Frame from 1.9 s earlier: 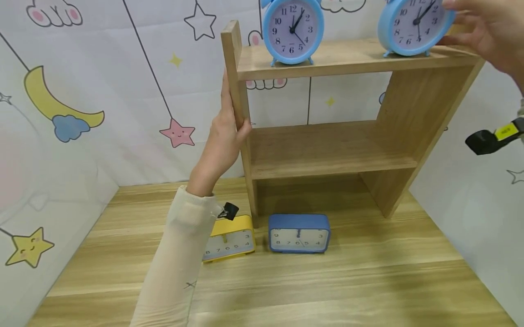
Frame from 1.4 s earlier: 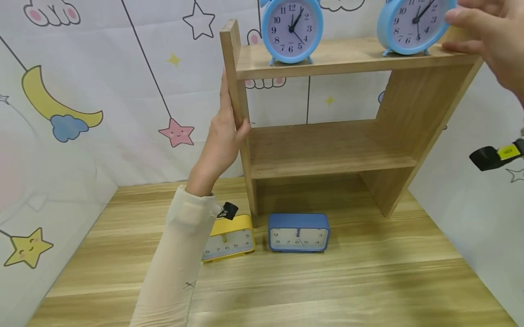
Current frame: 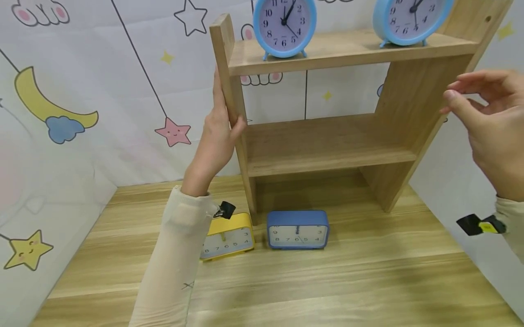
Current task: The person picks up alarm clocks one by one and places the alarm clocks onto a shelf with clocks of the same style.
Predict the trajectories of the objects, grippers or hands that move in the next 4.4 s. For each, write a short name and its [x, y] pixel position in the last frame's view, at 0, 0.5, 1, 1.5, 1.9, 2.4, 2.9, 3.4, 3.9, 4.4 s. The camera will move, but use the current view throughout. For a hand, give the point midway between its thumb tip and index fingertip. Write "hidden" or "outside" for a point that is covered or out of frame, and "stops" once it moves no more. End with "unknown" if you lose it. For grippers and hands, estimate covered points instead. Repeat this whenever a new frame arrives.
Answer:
right hand: [444, 87] [418, 135] [395, 169] [371, 196] [356, 213] [338, 222] [328, 223] [321, 222] stops

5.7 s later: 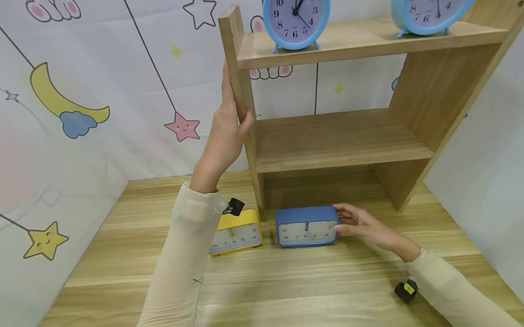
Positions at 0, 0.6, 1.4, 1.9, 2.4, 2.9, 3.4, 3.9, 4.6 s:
dark blue rectangular alarm clock: [307, 227] [308, 228] [312, 230] [313, 231] [314, 231] [316, 232] [317, 231] [318, 225] [322, 218]
right hand: [328, 216] [329, 216] [334, 217] [335, 218] [337, 218] [339, 217] [340, 215] [343, 211] [348, 204]

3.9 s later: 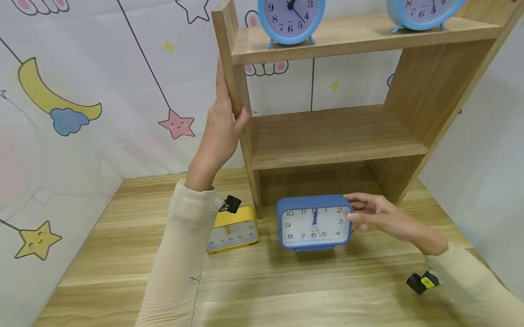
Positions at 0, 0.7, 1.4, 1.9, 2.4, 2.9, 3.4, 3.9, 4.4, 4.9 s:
dark blue rectangular alarm clock: [314, 222] [318, 215] [318, 207] [318, 200] [317, 189] [314, 177] [310, 159] [304, 141] [296, 131] [291, 131]
right hand: [338, 207] [344, 201] [343, 193] [342, 187] [342, 176] [341, 163] [338, 147] [332, 131] [324, 119] [318, 119]

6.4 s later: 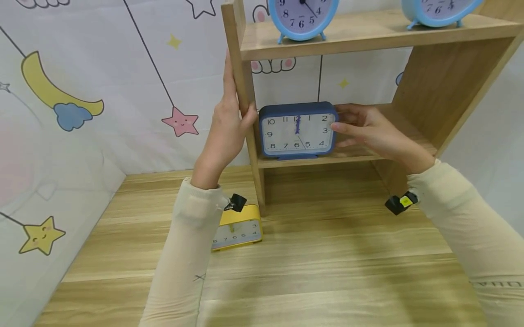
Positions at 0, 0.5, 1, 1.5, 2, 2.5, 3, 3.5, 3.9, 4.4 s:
right hand: [325, 120] [340, 122] [353, 146] [338, 176] [326, 200] [315, 212] [300, 218] [289, 219] [280, 218] [270, 218]

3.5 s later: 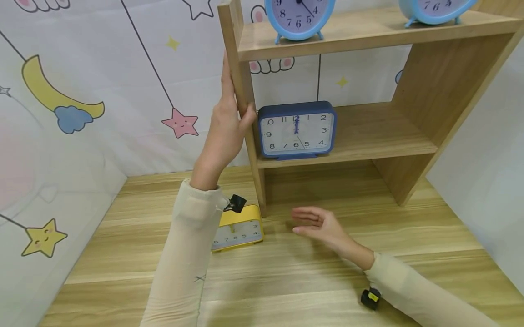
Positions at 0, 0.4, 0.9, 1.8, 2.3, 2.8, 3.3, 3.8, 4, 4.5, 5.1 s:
right hand: [289, 219] [280, 218] [271, 218] [258, 216] [255, 216] [252, 216] [253, 216] [253, 217] [253, 217] [255, 218] [261, 219]

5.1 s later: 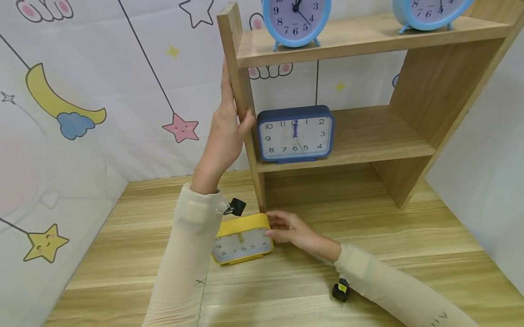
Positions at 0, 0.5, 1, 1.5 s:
yellow rectangular alarm clock: [242, 239] [252, 243] [266, 241] [280, 237]
right hand: [261, 222] [271, 225] [285, 224] [300, 221]

